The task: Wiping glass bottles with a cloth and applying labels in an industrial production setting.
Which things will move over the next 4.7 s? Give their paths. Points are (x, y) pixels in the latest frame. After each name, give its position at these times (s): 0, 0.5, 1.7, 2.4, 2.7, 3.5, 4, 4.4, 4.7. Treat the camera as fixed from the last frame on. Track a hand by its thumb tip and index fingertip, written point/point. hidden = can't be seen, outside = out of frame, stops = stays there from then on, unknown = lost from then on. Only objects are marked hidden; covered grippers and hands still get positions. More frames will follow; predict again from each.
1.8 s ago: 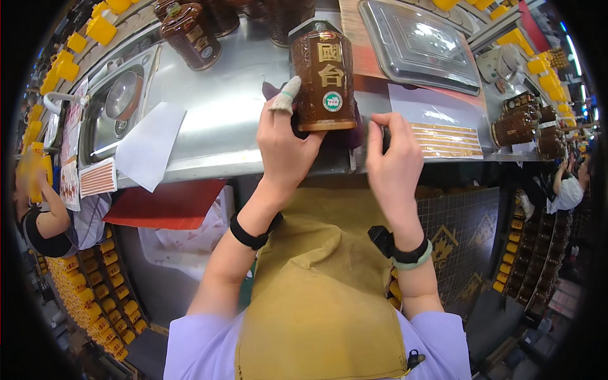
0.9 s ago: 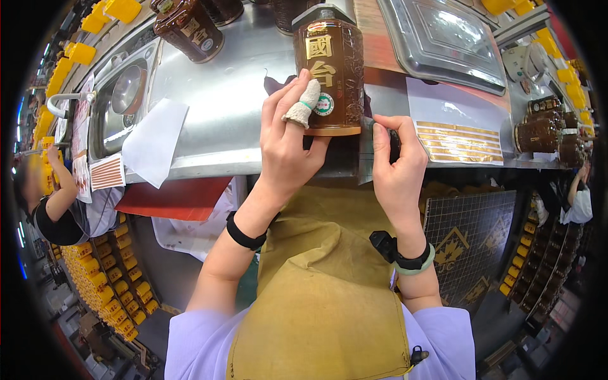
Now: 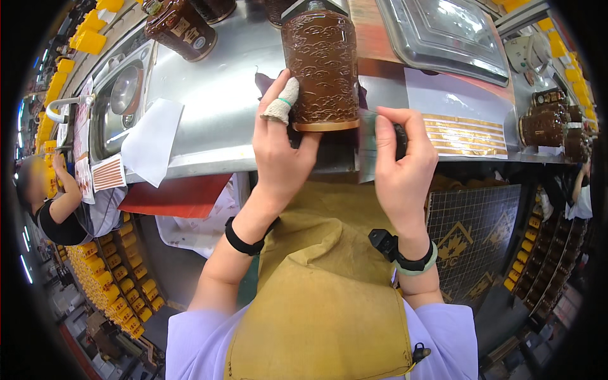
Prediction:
dark flat scraper: (379, 144) (361, 148) (372, 149) (389, 139) (386, 144) (367, 147) (386, 143) (372, 143) (358, 144)
left hand: (316, 124)/(296, 79) (309, 122)/(290, 83) (302, 123)/(288, 87) (315, 137)/(326, 123) (307, 129)/(283, 95) (313, 127)/(284, 92) (320, 129)/(312, 119) (311, 128)/(306, 120) (308, 128)/(310, 124)
right hand: (383, 122)/(384, 120) (366, 129)/(368, 127) (378, 128)/(379, 126) (394, 113)/(396, 114) (381, 127)/(386, 116) (359, 130)/(372, 123) (387, 124)/(394, 119) (374, 125)/(378, 115) (349, 128)/(358, 115)

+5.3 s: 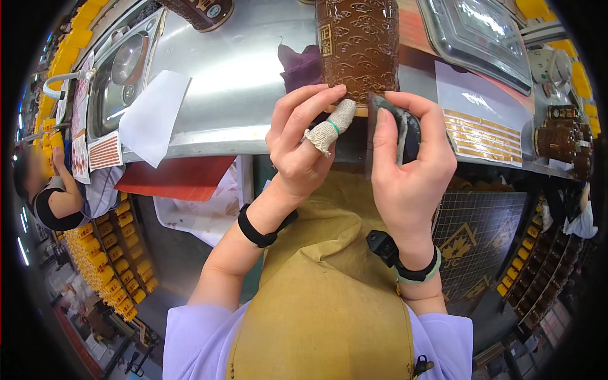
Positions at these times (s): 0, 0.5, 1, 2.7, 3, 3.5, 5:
dark flat scraper: (393, 134) (392, 108) (379, 71) (402, 136) (387, 134) (389, 138) (483, 68)
left hand: (333, 121)/(348, 107) (339, 117)/(340, 104) (333, 106)/(325, 77) (328, 112)/(338, 103) (334, 115)/(351, 106) (336, 115)/(328, 78) (344, 102)/(298, 43)
right hand: (384, 117)/(393, 104) (397, 106)/(398, 72) (375, 71)/(374, 48) (397, 118)/(414, 110) (379, 115)/(398, 107) (380, 118)/(396, 108) (472, 61)/(482, 48)

